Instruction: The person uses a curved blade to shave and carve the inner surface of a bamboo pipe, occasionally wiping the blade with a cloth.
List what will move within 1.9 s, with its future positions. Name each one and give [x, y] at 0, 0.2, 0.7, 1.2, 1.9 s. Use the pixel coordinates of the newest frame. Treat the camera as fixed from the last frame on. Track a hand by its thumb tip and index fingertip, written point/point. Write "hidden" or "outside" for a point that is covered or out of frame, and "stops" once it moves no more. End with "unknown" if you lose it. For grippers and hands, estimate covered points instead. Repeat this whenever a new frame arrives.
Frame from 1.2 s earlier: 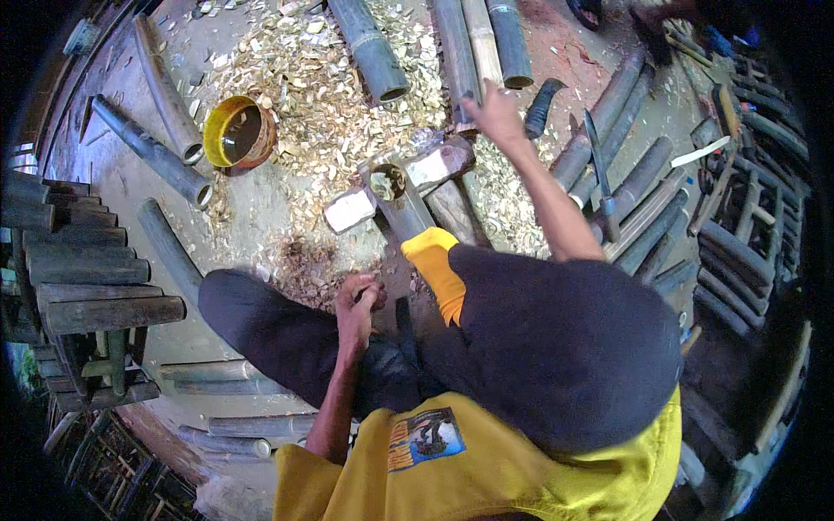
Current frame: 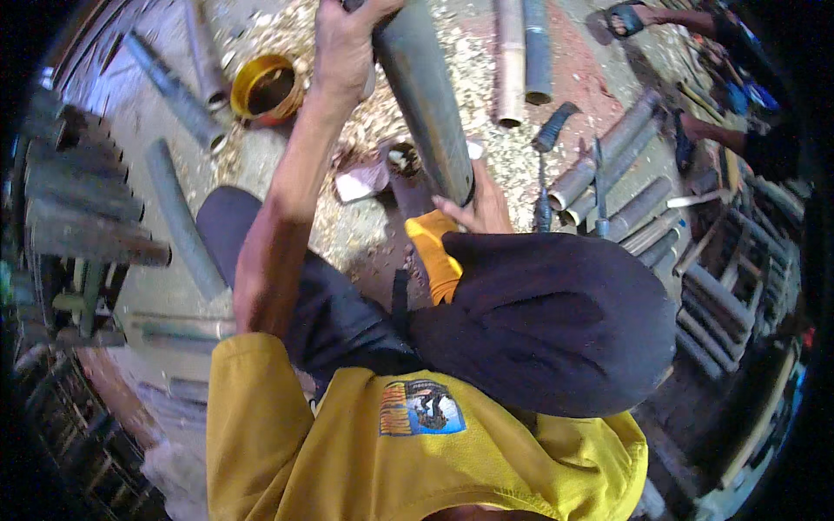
long dark gray bamboo pipe: [420, 85] [399, 83] [549, 11] [496, 19] outside
left hand: outside [397, 2]/outside [485, 125]/outside [478, 134]/[429, 6] [466, 130]/[436, 67]
right hand: [437, 202]/[465, 159] [400, 185]/[418, 142] [421, 173]/[424, 132] [550, 177]/[541, 114] [644, 50]/outside

